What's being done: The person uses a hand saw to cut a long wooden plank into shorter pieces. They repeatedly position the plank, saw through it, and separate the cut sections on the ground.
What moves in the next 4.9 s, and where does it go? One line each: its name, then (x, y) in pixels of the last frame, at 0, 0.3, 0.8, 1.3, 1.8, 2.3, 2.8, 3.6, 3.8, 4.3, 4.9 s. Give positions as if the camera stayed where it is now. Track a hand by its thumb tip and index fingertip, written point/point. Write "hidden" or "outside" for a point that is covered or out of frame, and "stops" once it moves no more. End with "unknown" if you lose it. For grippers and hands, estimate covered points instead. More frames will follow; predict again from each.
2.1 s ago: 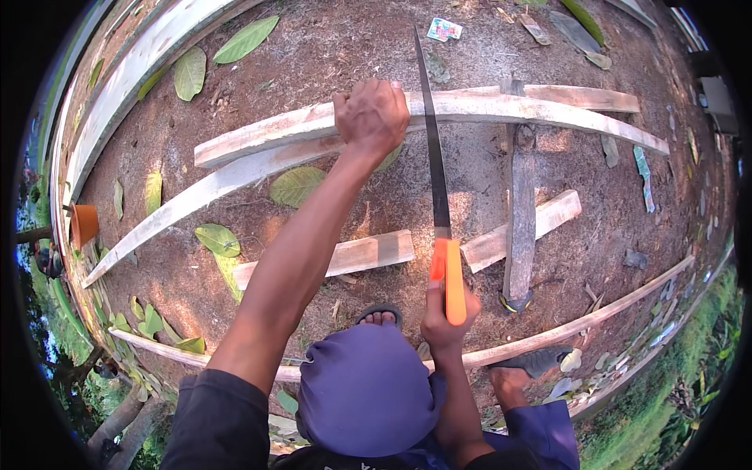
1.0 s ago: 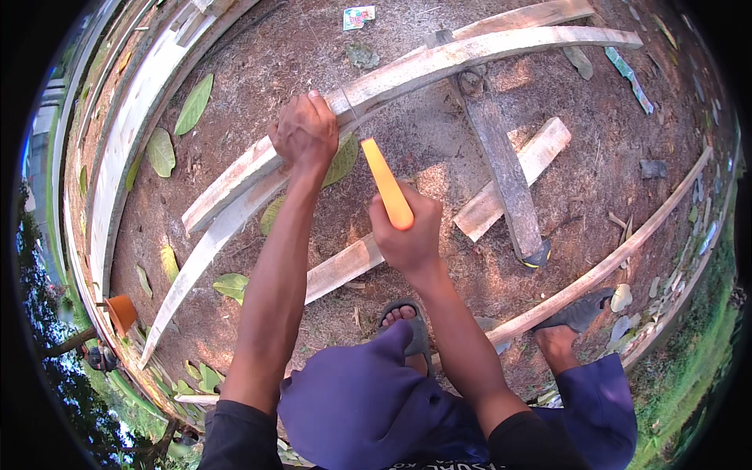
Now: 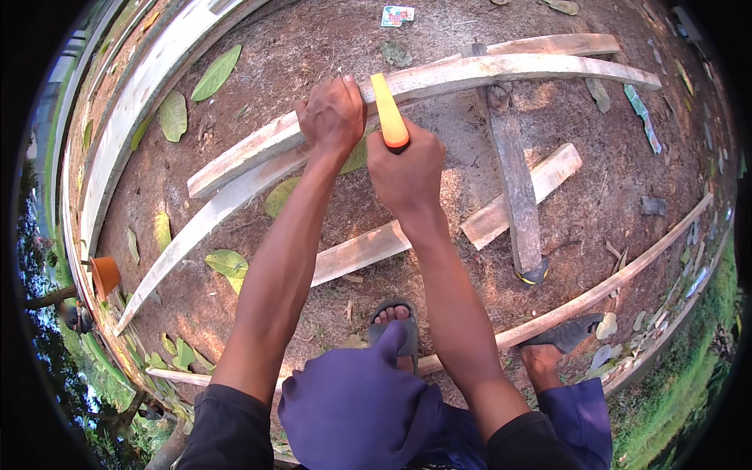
hand saw with orange handle: (381, 88) (423, 259) (415, 166) (436, 182) (419, 210) (421, 216) (419, 214) (392, 87) (417, 234) (415, 223) (393, 96)
long pale wooden plank: (417, 81) (406, 85) (422, 100) (401, 97) (414, 96) (414, 98) (410, 96) (430, 101) (405, 103) (404, 98) (420, 96)
left hand: (349, 79)/(345, 97) (340, 88)/(338, 107) (374, 135)/(357, 113) (366, 130)/(339, 90) (375, 106)/(339, 103) (374, 108)/(339, 103) (353, 89)/(337, 108) (343, 98)/(337, 113) (331, 92)/(330, 111) (328, 96)/(324, 112) (338, 95)/(333, 103)
right hand: (375, 134)/(382, 141) (416, 295)/(420, 294) (415, 213)/(418, 214) (430, 238)/(434, 246) (413, 259)/(418, 265) (414, 268)/(417, 273) (412, 271)/(413, 274) (393, 203)/(396, 208) (413, 286)/(413, 279) (408, 267)/(408, 273) (387, 158)/(389, 160)

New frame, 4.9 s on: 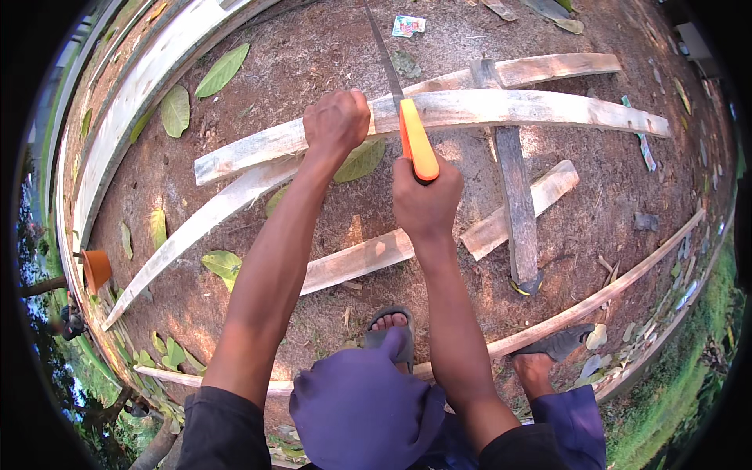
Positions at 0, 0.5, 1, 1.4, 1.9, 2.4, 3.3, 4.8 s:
hand saw with orange handle: (408, 108) (411, 151) (414, 202) (416, 185) (422, 238) (426, 255) (463, 237) (414, 121)
left hand: (350, 102)/(344, 110) (353, 106)/(344, 119) (348, 99)/(340, 111) (355, 99)/(344, 116) (340, 107)/(334, 114) (341, 102)/(336, 112) (371, 142)/(366, 100) (374, 134)/(359, 112)
right hand: (398, 169)/(399, 171) (405, 205)/(405, 211) (407, 247)/(408, 248) (407, 237)/(410, 238) (415, 278)/(417, 278) (416, 284)/(418, 281) (450, 290)/(455, 294) (411, 177)/(413, 188)

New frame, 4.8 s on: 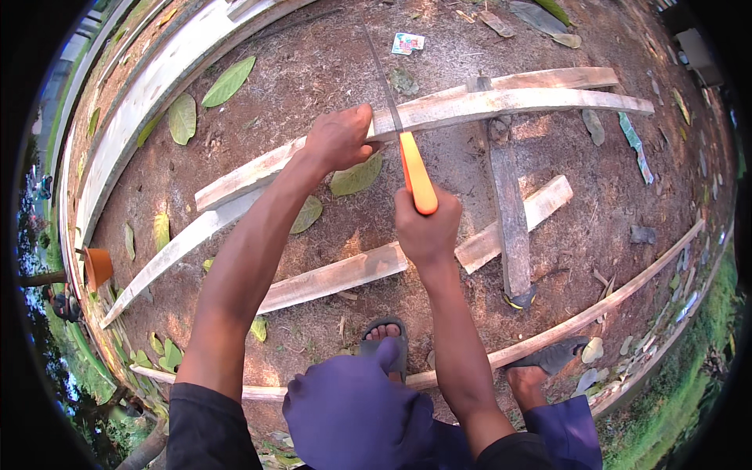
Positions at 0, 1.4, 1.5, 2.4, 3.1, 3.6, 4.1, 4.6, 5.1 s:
hand saw with orange handle: (407, 139) (375, 116) (374, 117) (400, 167) (407, 173) (413, 215) (419, 220) (423, 239) (426, 240)
right hand: (403, 193)/(405, 203) (367, 158)/(378, 158) (366, 163)/(389, 143) (401, 212)/(413, 172) (406, 223)/(412, 181) (412, 264)/(423, 220) (421, 272)/(429, 225) (422, 282)/(431, 237) (427, 282)/(435, 237)

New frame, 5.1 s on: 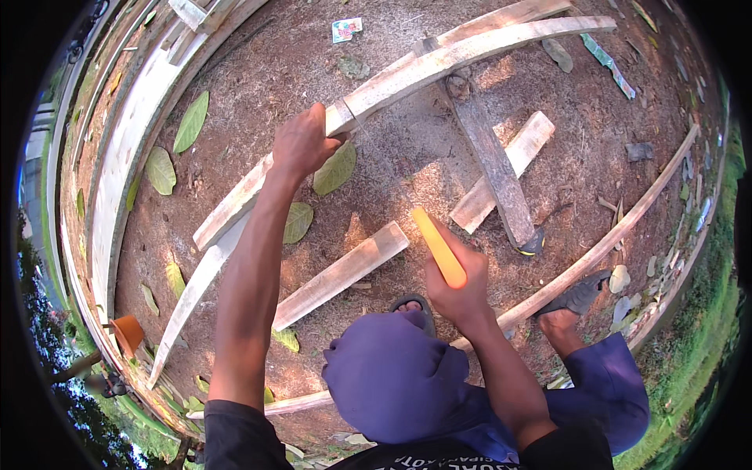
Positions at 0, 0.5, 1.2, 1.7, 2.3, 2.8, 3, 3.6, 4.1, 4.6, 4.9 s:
hand saw with orange handle: (419, 215) (422, 223) (410, 201) (419, 213) (363, 111) (363, 105) (428, 231) (442, 275) (450, 283) (445, 284) (378, 140)
left hand: (336, 142)/(314, 128) (344, 135)/(315, 126) (342, 140)/(313, 128) (344, 139)/(315, 128) (350, 135)/(321, 123) (349, 133)/(319, 119) (343, 140)/(313, 124) (332, 131)/(308, 117) (341, 138)/(316, 125) (342, 145)/(314, 131) (344, 138)/(315, 125)
right hand: (431, 255)/(427, 211) (430, 264)/(432, 215) (427, 239)/(423, 200) (430, 255)/(426, 213) (380, 155)/(378, 123) (381, 154)/(379, 116) (438, 268)/(435, 227) (446, 296)/(447, 249) (458, 305)/(457, 265) (453, 297)/(452, 255) (393, 191)/(391, 152)

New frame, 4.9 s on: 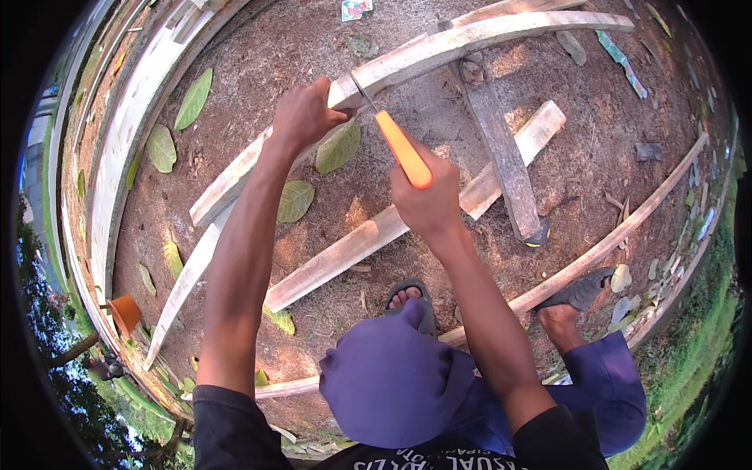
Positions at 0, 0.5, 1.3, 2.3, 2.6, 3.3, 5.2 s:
hand saw with orange handle: (384, 119) (380, 116) (427, 203) (407, 169) (421, 192) (387, 128) (392, 154)
right hand: (398, 172)/(396, 132) (395, 164)/(393, 126) (435, 245)/(436, 201) (422, 214)/(418, 170) (434, 236)/(431, 191) (403, 175)/(402, 137) (418, 221)/(420, 175)

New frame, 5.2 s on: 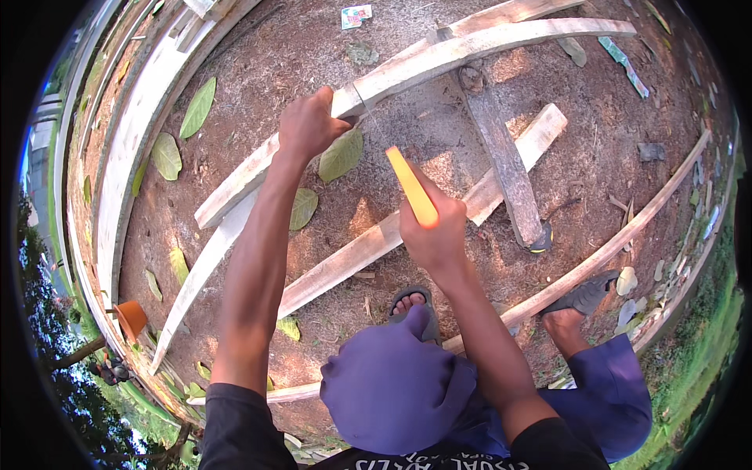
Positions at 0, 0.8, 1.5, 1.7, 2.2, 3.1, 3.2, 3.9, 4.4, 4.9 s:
hand saw with orange handle: (394, 155) (439, 250) (380, 107) (421, 203) (423, 210) (380, 124) (420, 228) (395, 145) (387, 128) (394, 146)
right hand: (421, 221)/(421, 175) (444, 268)/(441, 227) (397, 172)/(397, 134) (428, 238)/(427, 196) (429, 245)/(428, 201) (397, 179)/(398, 134) (424, 251)/(425, 206) (406, 189)/(408, 148) (403, 176)/(403, 130) (408, 188)/(410, 149)

